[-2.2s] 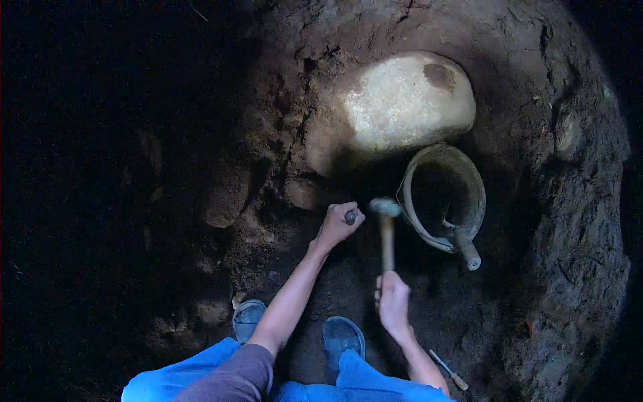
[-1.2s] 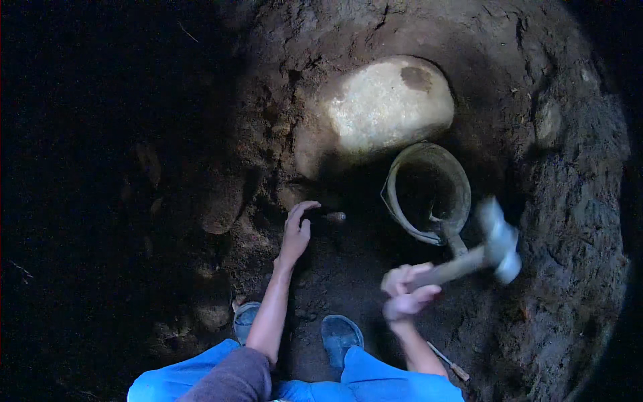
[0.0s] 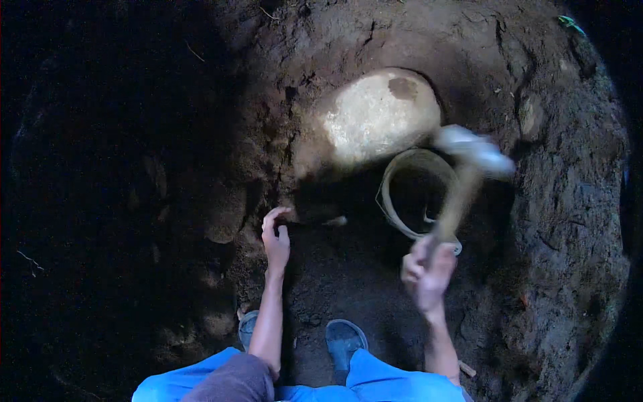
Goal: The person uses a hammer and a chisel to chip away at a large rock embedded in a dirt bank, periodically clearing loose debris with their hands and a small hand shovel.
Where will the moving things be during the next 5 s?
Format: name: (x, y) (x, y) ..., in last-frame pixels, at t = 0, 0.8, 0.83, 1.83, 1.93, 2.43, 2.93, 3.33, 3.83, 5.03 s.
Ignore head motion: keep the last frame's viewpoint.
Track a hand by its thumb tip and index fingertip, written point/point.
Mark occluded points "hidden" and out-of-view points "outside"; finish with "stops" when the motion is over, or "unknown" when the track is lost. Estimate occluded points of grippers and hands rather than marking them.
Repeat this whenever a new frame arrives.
wooden-handled hammer: (459, 199) (409, 241) (423, 236) hidden hidden (422, 255) (415, 251) stops
metal chisel: (333, 222) (333, 222) (333, 222) (355, 216) (357, 218) (346, 224) (336, 229) hidden hidden (347, 225)
left hand: (283, 225)/(285, 210) (295, 215)/(298, 204) (303, 215)/(305, 205) (368, 209)/(361, 222) (370, 214)/(359, 227) (361, 221)/(349, 230) (347, 226)/(337, 235) (369, 216)/(362, 226) (339, 223)/(329, 231) (375, 215)/(369, 225)
right hand: (442, 246)/(416, 259) (401, 268)/(385, 290) (415, 266)/(395, 285) unknown

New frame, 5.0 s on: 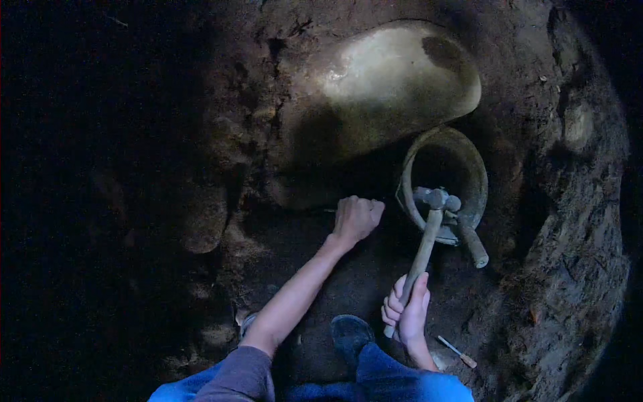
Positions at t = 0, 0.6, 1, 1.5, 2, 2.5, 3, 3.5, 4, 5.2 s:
wooden-handled hammer: (426, 246) (435, 260) (431, 261) (451, 249) (462, 173) stops
metal chisel: (344, 210) (369, 211) (395, 212) (441, 214) (429, 204) stops
hand trowel: (459, 221) (459, 221) (459, 221) (459, 221) (456, 218) (473, 222) (365, 234) (379, 242) (375, 229) (360, 232)
left hand: (378, 201)/(371, 211) (359, 196)/(348, 206) (353, 177)/(349, 195) (443, 290)/(419, 285) (417, 229)/(419, 209) (348, 207)/(353, 193) (285, 254)/(291, 242) (289, 256)/(297, 245) (296, 248)/(291, 237) (299, 259)/(289, 246)
right hand: (425, 271)/(399, 295) (444, 292)/(415, 310) (445, 295)/(419, 312) (469, 276)/(444, 284) (483, 240)/(491, 229) (489, 295)/(493, 259) (375, 270)/(386, 258) (391, 278)/(395, 252) (387, 265)/(390, 247) (382, 261)/(383, 245)

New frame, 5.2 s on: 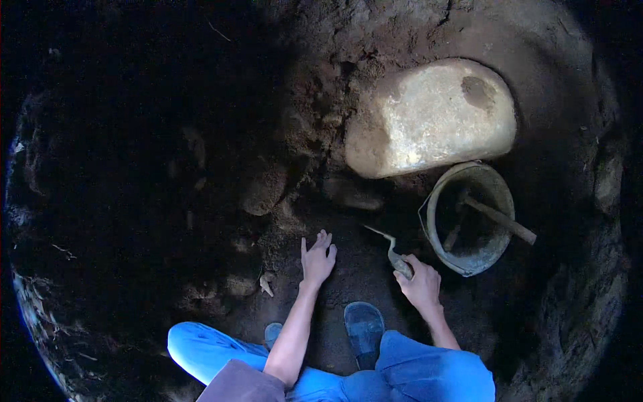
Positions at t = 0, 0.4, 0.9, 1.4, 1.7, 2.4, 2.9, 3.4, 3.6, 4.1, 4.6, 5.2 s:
hand trowel: (392, 242) (396, 248) (396, 242) (385, 253) (375, 263) (390, 258) (382, 270) (416, 248) (418, 218) (411, 228) (419, 229) (399, 249)
left hand: (333, 249)/(329, 235) (333, 246)/(330, 233) (326, 245)/(324, 232) (312, 248)/(308, 235) stops
right hand: (399, 271)/(405, 258) (399, 277)/(407, 263) (393, 267)/(404, 260) (387, 279)/(397, 267) (376, 289)/(384, 279) (389, 287)/(398, 281) (379, 296)/(389, 289) (405, 277)/(417, 266) (411, 253)/(423, 239) (407, 260)/(414, 243) (415, 263)/(425, 250) (394, 283)/(403, 270)

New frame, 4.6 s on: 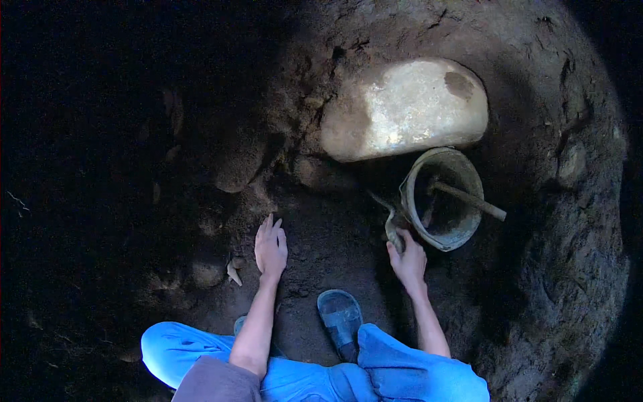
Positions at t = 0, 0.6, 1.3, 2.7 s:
hand trowel: (391, 212) (373, 230) (367, 221) (330, 207)
right hand: (390, 244)/(398, 232) (372, 264)/(379, 251) (368, 251)/(375, 238) (330, 236)/(335, 222)

